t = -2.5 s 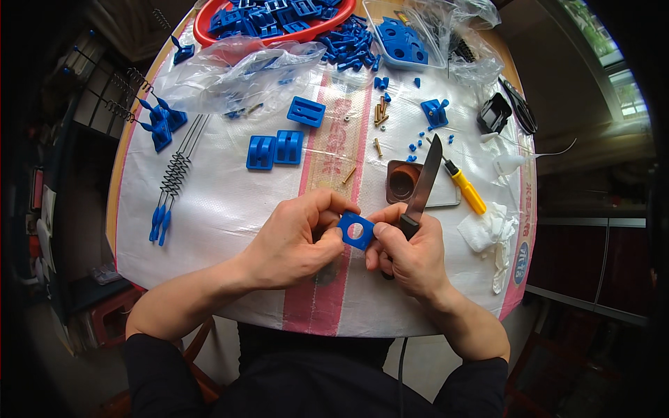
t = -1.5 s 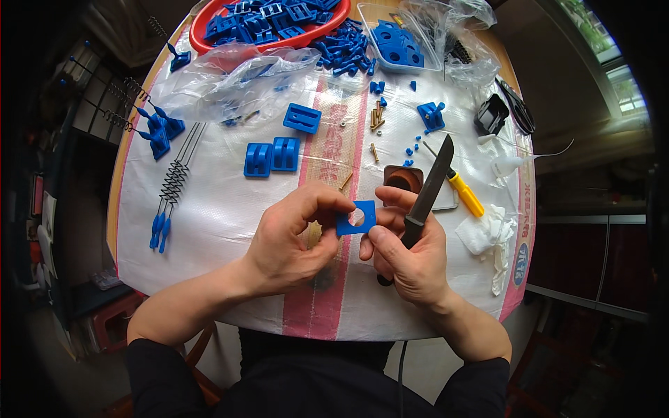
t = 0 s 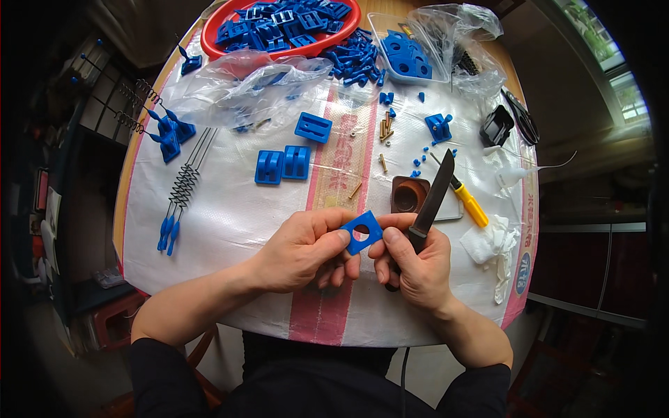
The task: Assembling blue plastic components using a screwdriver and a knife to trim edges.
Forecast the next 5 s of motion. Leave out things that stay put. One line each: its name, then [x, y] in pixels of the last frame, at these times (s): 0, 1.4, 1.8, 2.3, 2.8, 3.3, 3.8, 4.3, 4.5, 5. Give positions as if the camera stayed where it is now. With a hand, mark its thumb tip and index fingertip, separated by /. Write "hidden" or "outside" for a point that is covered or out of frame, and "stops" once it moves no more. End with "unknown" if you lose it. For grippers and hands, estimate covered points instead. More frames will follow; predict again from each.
black-handled knife: [426, 217] [406, 223] [411, 220] [417, 219] [428, 220] [428, 219] [420, 219] [413, 219] [417, 220] [419, 222]
blue plate with round hole: [361, 232] [349, 247] [355, 242] [360, 236] [364, 233] [363, 233] [313, 181] [353, 120] stops
left hand: [352, 230]/[372, 234] [349, 216]/[355, 254] [340, 223]/[361, 247] [347, 227]/[369, 238] [358, 245]/[366, 205] [357, 245]/[365, 219] [307, 175]/[316, 161] [353, 96]/[350, 93] [324, 105]/[337, 94] [264, 190]/[269, 150]
right hand: [390, 231]/[379, 221] [373, 243]/[365, 241] [384, 230]/[370, 233] [381, 235]/[374, 225] [386, 243]/[383, 219] [386, 240]/[383, 221] [384, 231]/[378, 221] [378, 233]/[371, 222] [382, 233]/[375, 223] [385, 234]/[377, 224]

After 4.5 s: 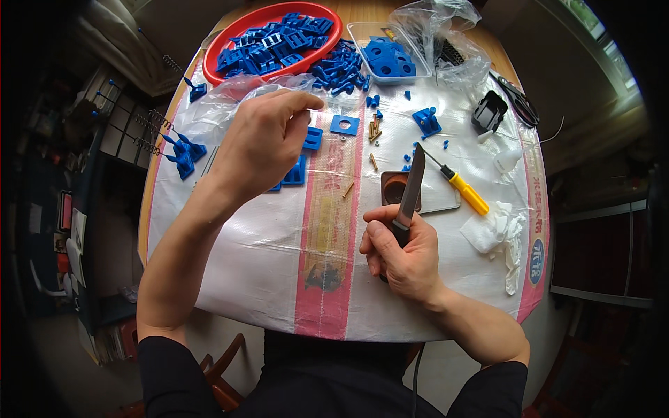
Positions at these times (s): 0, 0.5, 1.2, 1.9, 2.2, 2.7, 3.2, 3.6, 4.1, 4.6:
black-handled knife: [406, 211] [406, 212] [393, 212] [365, 226] [362, 228] [361, 227] [361, 231] [361, 238] [359, 244] [346, 239]
blue slotted block: [266, 178] [264, 179] [278, 192] [321, 215] [325, 225] [330, 227] [332, 230] [334, 241] [337, 245] [333, 240]
blue plate with round hole: hidden hidden [278, 196] [324, 214] [328, 224] [335, 225] [335, 228] [338, 239] [341, 245] [339, 238]
left hand: [303, 115]/[315, 104] [265, 198]/[266, 162] [256, 181]/[292, 169] [325, 206]/[331, 197] [330, 223]/[341, 214] [337, 231]/[349, 222] [340, 236]/[351, 230] [345, 251]/[351, 238] [351, 258]/[354, 244] [344, 246]/[359, 233]
right hand: [371, 226]/[365, 218] [374, 227]/[367, 218] [383, 220]/[367, 219] [366, 235]/[353, 242] [356, 246]/[354, 244] [353, 246]/[352, 240] [351, 249]/[354, 241] [348, 255]/[357, 250] [348, 259]/[357, 254] [345, 259]/[350, 252]

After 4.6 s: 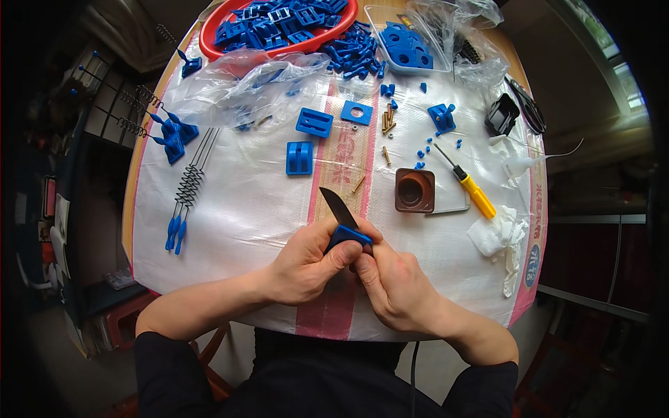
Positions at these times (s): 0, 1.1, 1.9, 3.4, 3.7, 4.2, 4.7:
black-handled knife: [358, 238] [405, 211] [401, 213] [396, 217] [392, 217] stops
blue slotted block: [346, 240] [296, 206] [323, 149] stops
blue plate with round hole: [352, 238] [308, 213] [351, 177] stops
blue slotted block: [299, 158] [299, 158] [295, 157] [342, 219] stops
left hand: [360, 249]/[373, 233] [312, 221]/[316, 191] [298, 168]/[299, 133] [344, 208]/[359, 208] [342, 209]/[360, 208] [351, 234]/[363, 205] [335, 206]/[369, 202]
right hand: [357, 259]/[360, 252] [379, 225]/[385, 230] [376, 224]/[379, 231] [383, 237]/[374, 244] stops

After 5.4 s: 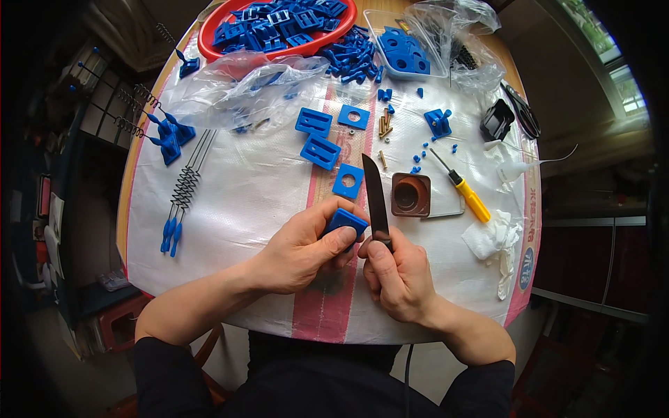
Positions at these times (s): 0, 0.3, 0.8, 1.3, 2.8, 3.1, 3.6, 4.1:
black-handled knife: [379, 225] [378, 227] [378, 235] [374, 242] [371, 229] [361, 237] [363, 235] [384, 231]
blue slotted block: [344, 226] [346, 228] [349, 240] [348, 246] [346, 227] [352, 234] [356, 229] [353, 222]
blue plate with round hole: [348, 225] [350, 227] [352, 237] [352, 244] [353, 227] [357, 236] [365, 233] [394, 228]
left hand: [353, 231]/[364, 220] [356, 234]/[365, 225] [362, 251]/[368, 237] [363, 261]/[360, 245] [360, 239]/[373, 215] [358, 247]/[377, 223] [361, 267]/[381, 207] [362, 258]/[371, 194]
right hand: [372, 245]/[365, 249] [367, 250]/[364, 248] [361, 258]/[363, 253] [358, 264]/[358, 255] [361, 253]/[356, 252] [357, 251]/[350, 261] [374, 238]/[370, 290] [391, 239]/[378, 285]

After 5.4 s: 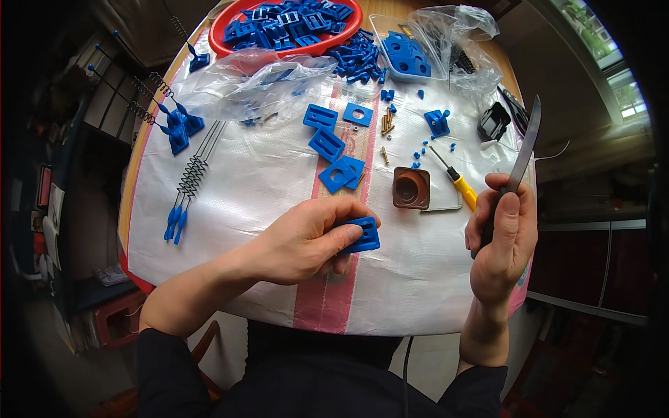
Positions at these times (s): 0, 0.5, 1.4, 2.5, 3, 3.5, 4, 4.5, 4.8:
black-handled knife: [512, 183] [506, 209] [490, 195] stops
blue slotted block: [360, 235] [273, 154] stops
blue plate with round hole: [338, 176] [338, 176] [341, 174] [364, 234] [363, 223] [364, 228] [366, 216] [366, 230] [366, 230]
left hand: [357, 230]/[373, 223] [266, 148]/[275, 140] [337, 186]/[336, 173] [362, 225]/[357, 224] [355, 203]/[352, 216] [360, 212]/[353, 224] [354, 202]/[357, 216] [356, 219]/[356, 226] [355, 215]/[354, 226]
right hand: [509, 195]/[488, 179] [508, 227]/[516, 213] [414, 213]/[421, 192] [387, 219]/[378, 224] [377, 239]/[377, 237] [375, 240]/[378, 244] [389, 216]/[371, 228] [388, 217]/[374, 231] [383, 222]/[373, 234]

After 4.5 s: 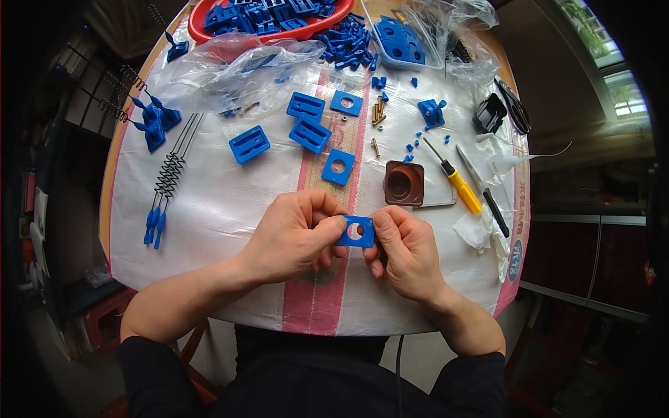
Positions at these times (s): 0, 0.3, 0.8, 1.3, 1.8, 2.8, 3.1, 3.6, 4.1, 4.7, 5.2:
blue plate with round hole: [355, 231] [355, 230] [359, 236] [358, 237] [358, 234] [355, 223] [356, 218] [358, 218] [358, 220] [357, 237] [363, 242]
left hand: [344, 218]/[344, 225] [343, 214]/[342, 225] [350, 223]/[348, 230] [347, 217]/[346, 229] [345, 211]/[345, 228] [343, 211]/[344, 217] [344, 224]/[345, 208] [340, 237]/[356, 200] [336, 209]/[351, 210] [347, 224]/[350, 224] [355, 244]/[352, 247]
right hand: [378, 215]/[364, 230] [373, 221]/[362, 233] [374, 227]/[368, 239] [386, 211]/[373, 235] [381, 215]/[367, 233] [379, 235]/[365, 219] [374, 232]/[365, 211] [377, 225]/[367, 198] [378, 229]/[367, 202] [369, 234]/[367, 218] [368, 231]/[369, 230]

